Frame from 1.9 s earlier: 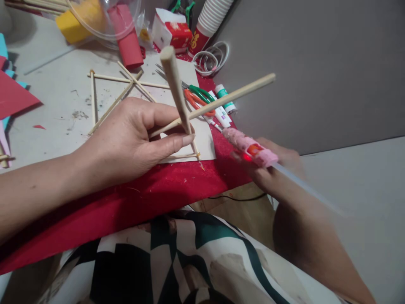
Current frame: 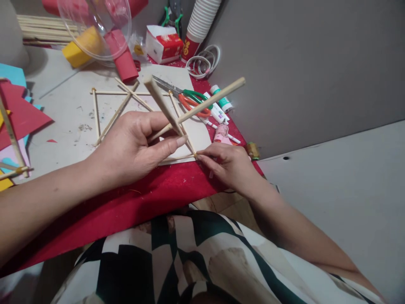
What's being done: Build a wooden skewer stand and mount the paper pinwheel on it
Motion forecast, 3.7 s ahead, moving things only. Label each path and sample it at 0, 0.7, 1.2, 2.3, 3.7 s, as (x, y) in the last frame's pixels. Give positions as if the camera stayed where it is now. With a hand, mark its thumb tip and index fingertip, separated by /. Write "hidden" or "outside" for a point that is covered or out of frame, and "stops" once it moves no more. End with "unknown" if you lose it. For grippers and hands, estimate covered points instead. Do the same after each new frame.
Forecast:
X-shaped pair of wooden skewers: (175, 122) (177, 120) (177, 128) (179, 124) (186, 100)
left hand: (196, 143)/(191, 146) (195, 145)/(189, 145) (197, 149)/(192, 148) (112, 173)/(119, 170) (119, 164)/(119, 162)
right hand: (198, 157)/(195, 161) (198, 157)/(194, 162) (189, 155)/(183, 149) (189, 152)/(187, 157) (203, 143)/(201, 141)

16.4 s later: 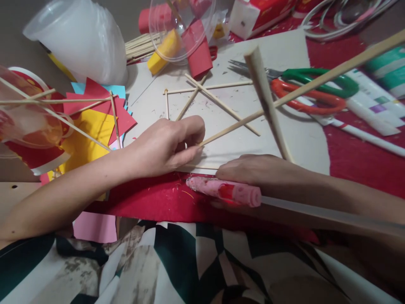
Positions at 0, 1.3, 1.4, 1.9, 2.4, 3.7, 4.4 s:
pink hot glue gun: (225, 191) (238, 219) (239, 223) (321, 203) outside (394, 232) (394, 232)
X-shaped pair of wooden skewers: (269, 108) (243, 131) (246, 126) (233, 118) (233, 120) (271, 101) (264, 93)
left hand: (199, 149)/(196, 151) (190, 162)/(185, 164) (189, 161)/(187, 164) (192, 158)/(193, 154) (186, 161)/(188, 157) (187, 161)/(187, 159) (173, 170)/(172, 166)

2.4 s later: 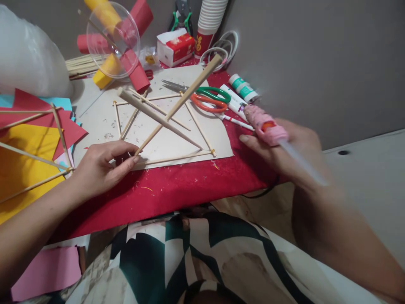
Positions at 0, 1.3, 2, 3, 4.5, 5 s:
pink hot glue gun: (266, 127) (245, 168) stops
X-shaped pair of wooden skewers: (165, 122) (181, 106) (178, 102) (160, 106) (166, 112) (159, 109)
left hand: (137, 159)/(140, 156) (139, 160)/(140, 159) (129, 171)/(129, 169) (118, 170)/(117, 167) (122, 168)/(129, 154) (123, 170)/(126, 157)
right hand: (242, 137)/(252, 138) (200, 152)/(207, 156) (204, 152)/(207, 157) (191, 147)/(198, 156) (191, 152)/(192, 149) (183, 144)/(184, 145)

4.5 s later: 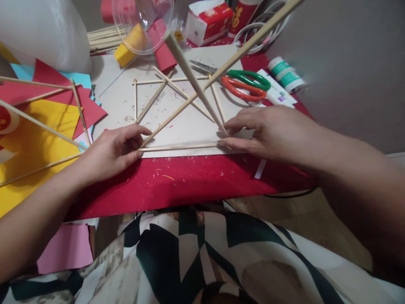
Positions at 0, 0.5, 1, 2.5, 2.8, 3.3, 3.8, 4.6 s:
X-shaped pair of wooden skewers: (200, 91) (196, 85) (196, 83) (188, 80) (187, 82) (194, 89) (209, 83) (212, 87)
left hand: (143, 152)/(150, 137) (145, 154)/(147, 140) (147, 172)/(146, 172) (205, 159)/(208, 152) (179, 149)/(171, 157) (244, 81)/(214, 85) (242, 78)/(216, 103) (243, 81)/(224, 104)
right hand: (220, 141)/(220, 138) (218, 130)/(215, 132) (221, 130)/(219, 135) (219, 134)/(224, 138) (221, 133)/(228, 141) (222, 136)/(217, 141) (234, 113)/(236, 122) (224, 114)/(219, 118)

